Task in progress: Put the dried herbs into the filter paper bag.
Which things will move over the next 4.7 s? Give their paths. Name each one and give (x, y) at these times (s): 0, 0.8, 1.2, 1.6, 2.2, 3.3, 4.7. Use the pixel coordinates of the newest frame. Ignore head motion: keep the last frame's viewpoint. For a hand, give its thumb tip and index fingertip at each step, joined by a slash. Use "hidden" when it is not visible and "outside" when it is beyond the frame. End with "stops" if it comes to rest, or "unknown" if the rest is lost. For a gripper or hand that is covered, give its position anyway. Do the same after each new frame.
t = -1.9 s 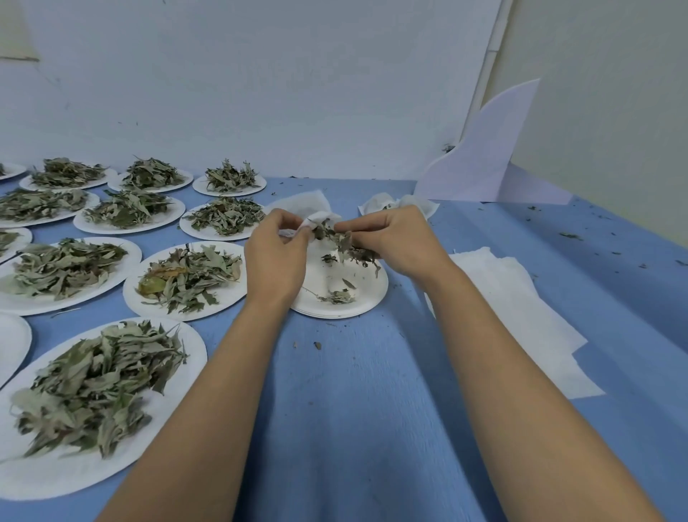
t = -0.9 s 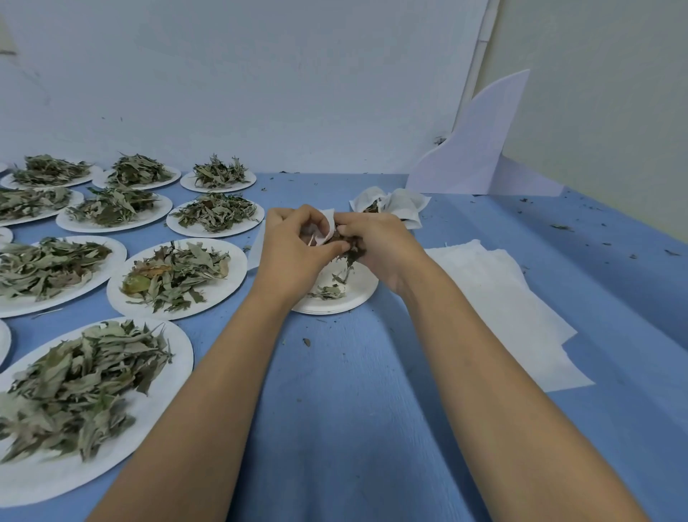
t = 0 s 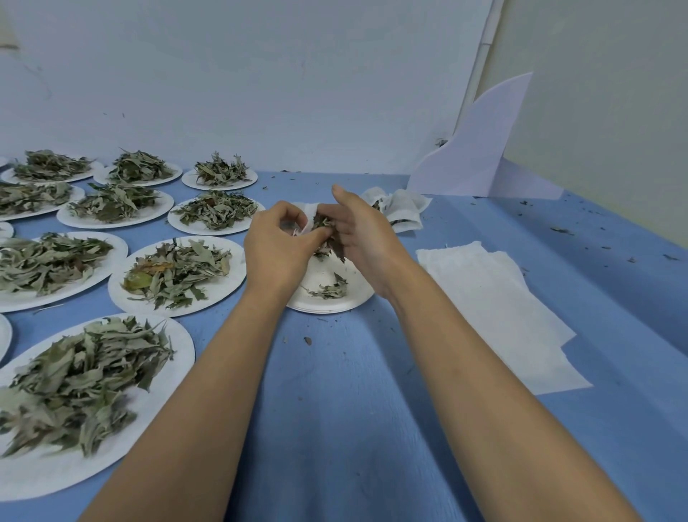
white filter paper bag: (306, 215) (312, 222) (320, 211) (313, 207) (312, 210) (284, 199) (277, 201)
small bunch of dried herbs: (328, 237) (324, 245) (320, 262) (319, 250) (322, 242) (314, 237) (301, 220)
pinch of dried herb bits: (332, 288) (332, 288) (332, 288) (332, 288) (332, 288) (332, 288) (308, 277)
left hand: (330, 224)/(307, 224) (326, 234)/(306, 232) (297, 242)/(295, 235) (307, 227)/(301, 228) (327, 239)/(303, 220) (303, 226)/(284, 214) (296, 216)/(271, 209)
right hand: (331, 190)/(314, 210) (333, 228)/(329, 223) (318, 241)/(325, 249) (320, 232)/(322, 239) (329, 232)/(327, 234) (337, 301)/(323, 270) (317, 268)/(303, 266)

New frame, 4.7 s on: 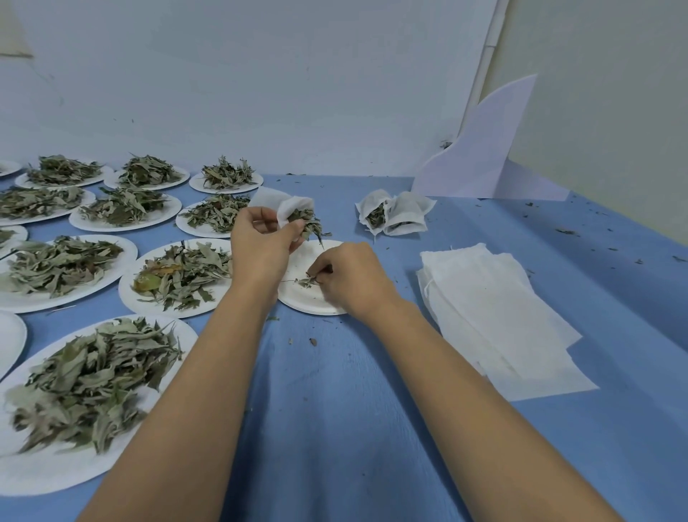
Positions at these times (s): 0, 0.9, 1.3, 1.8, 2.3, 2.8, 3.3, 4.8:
white filter paper bag: (283, 205) (287, 206) (290, 203) (297, 208) (292, 215) (305, 214) (301, 218) (325, 228)
small bunch of dried herbs: (306, 223) (328, 242) (330, 249) (325, 234) (317, 232) (322, 241) (309, 226) hidden
pinch of dried herb bits: (313, 279) (332, 234) hidden hidden hidden hidden hidden hidden
left hand: (301, 219)/(277, 212) (323, 234)/(317, 228) (331, 234)/(316, 223) (321, 229)/(301, 217) (313, 228)/(296, 217) (324, 228)/(313, 214) (307, 223)/(290, 212) (321, 238)/(315, 230)
right hand: (322, 270)/(308, 268) (343, 241)/(316, 235) (326, 235)/(337, 217) (354, 210)/(346, 205) (330, 233)/(327, 227) (326, 234)/(322, 223) (337, 234)/(333, 227) (335, 234)/(343, 231)

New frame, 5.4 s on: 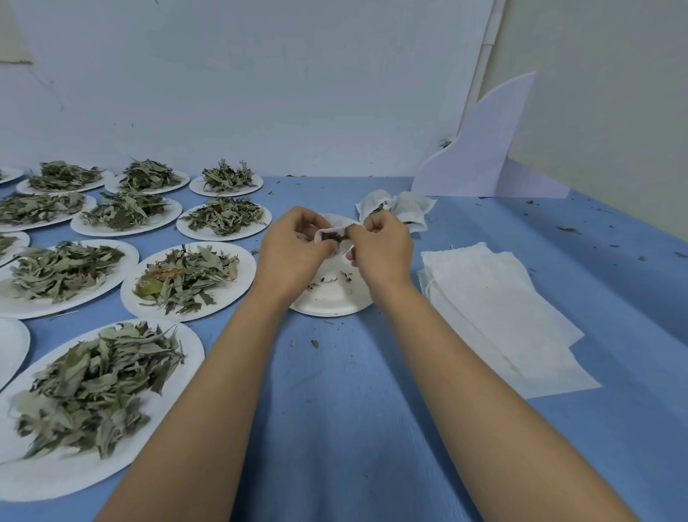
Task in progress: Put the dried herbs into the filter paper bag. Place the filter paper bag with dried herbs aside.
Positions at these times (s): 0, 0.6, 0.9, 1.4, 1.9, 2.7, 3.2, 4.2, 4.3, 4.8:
white filter paper bag: (337, 228) (294, 214) (295, 215) (300, 212) (345, 229) (341, 234) (319, 219) (335, 220) (351, 203) (394, 168)
left hand: (334, 242)/(329, 228) (290, 209)/(275, 211) (287, 211)/(276, 213) (285, 212)/(283, 211) (338, 233)/(337, 231) (334, 229)/(326, 222) (303, 234)/(300, 231) (318, 221)/(309, 216) (339, 204)/(329, 199) (377, 176)/(386, 166)
right hand: (352, 230)/(364, 233) (331, 259)/(340, 254) (302, 279)/(312, 277) (314, 265)/(301, 256) (347, 227)/(364, 208) (349, 228)/(362, 230) (321, 236)/(341, 239) (338, 219)/(356, 228) (355, 204)/(369, 214) (416, 178)/(403, 170)

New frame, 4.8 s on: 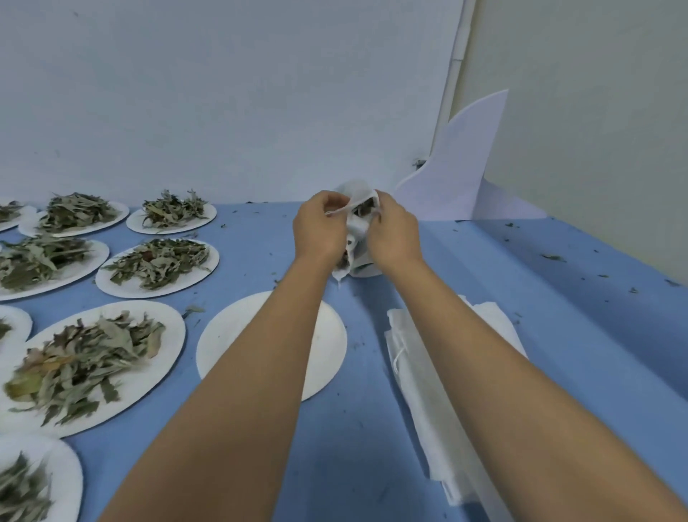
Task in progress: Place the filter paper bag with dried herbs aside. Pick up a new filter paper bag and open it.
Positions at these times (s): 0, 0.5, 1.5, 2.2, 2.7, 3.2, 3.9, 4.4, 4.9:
white filter paper bag: (357, 201) (360, 219) stops
white filter paper bag: hidden hidden (346, 273) (279, 256) (287, 270) (269, 288) (262, 301) (267, 292) (269, 294)
left hand: (337, 212)/(347, 200) (325, 221)/(345, 192) (315, 272)/(305, 277) (248, 285)/(259, 268) (243, 290)/(258, 278) (253, 299)/(241, 282) (228, 311)/(241, 289) (237, 289)/(226, 296) (249, 287)/(243, 293)
right hand: (381, 214)/(367, 204) (378, 221)/(379, 226) (376, 244)/(357, 258) (293, 269)/(305, 260) (322, 261)/(327, 237) (297, 278)/(302, 280) (281, 304)/(283, 290) (289, 288)/(303, 297) (286, 296)/(290, 294)

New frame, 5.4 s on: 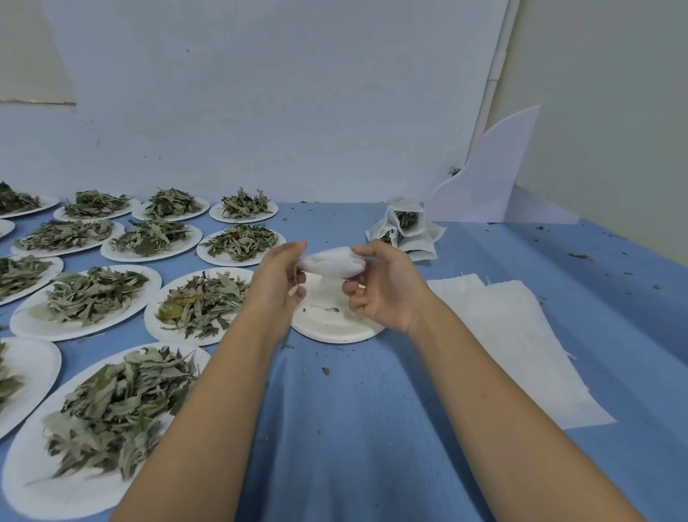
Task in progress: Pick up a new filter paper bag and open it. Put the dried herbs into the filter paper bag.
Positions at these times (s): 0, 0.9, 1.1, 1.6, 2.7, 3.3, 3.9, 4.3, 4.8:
white filter paper bag: (332, 262) (341, 264) (339, 265) (327, 259) (263, 236) (223, 235) (227, 224) (241, 189) (287, 229)
white paper plate: (112, 429) (112, 429) (112, 429) (112, 429) (112, 429) (106, 431) (196, 388) (280, 311) (337, 293)
large bunch of dried herbs: (120, 411) (120, 411) (120, 411) (120, 411) (120, 411) (91, 412) (216, 373) (284, 300) (336, 286)
left hand: (307, 245)/(305, 248) (317, 263)/(330, 247) (317, 252)/(320, 247) (317, 255)/(323, 249) (228, 225)/(239, 217) (186, 222)/(198, 215) (190, 212)/(202, 207) (202, 185)/(218, 170) (251, 227)/(263, 214)
right hand: (348, 257)/(347, 266) (355, 259)/(348, 265) (352, 272)/(354, 255) (333, 262)/(330, 258) (244, 335)/(239, 346) (197, 377)/(213, 367) (263, 338)/(272, 330) (334, 294)/(338, 286) (389, 281)/(393, 285)

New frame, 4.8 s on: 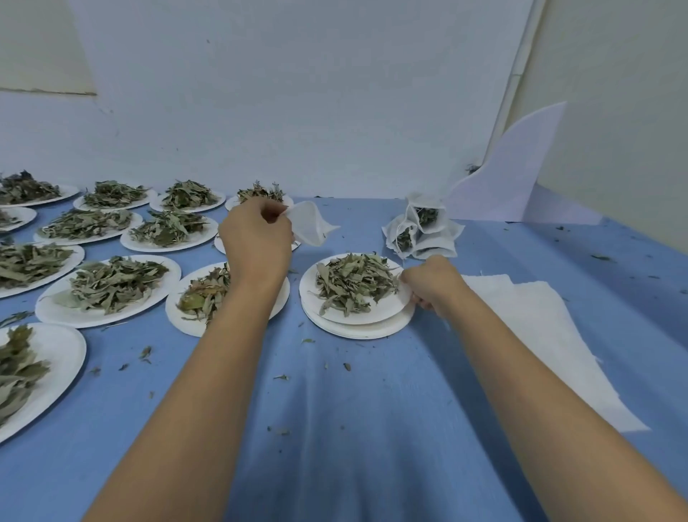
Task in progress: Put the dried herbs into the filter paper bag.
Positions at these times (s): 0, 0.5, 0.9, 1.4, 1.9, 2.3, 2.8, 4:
white filter paper bag: (310, 223) (305, 230) (306, 234) (311, 227) (309, 215) (330, 217) (330, 231) (335, 228)
large bunch of dried herbs: (355, 282) (345, 287) (341, 286) (347, 280) (351, 282) (360, 274) (371, 276) (365, 278)
left hand: (274, 219)/(285, 207) (275, 223)/(280, 215) (274, 230)/(279, 220) (286, 220)/(288, 213) (298, 216)/(296, 210) (321, 219)/(325, 219) (359, 240)/(365, 242) (375, 246)/(356, 240)
right hand: (409, 278)/(413, 282) (349, 268)/(341, 243) (341, 291)/(333, 264) (361, 267)/(355, 245) (370, 260)/(359, 247) (374, 248)/(366, 231) (379, 239)/(373, 228) (379, 219)/(374, 206)

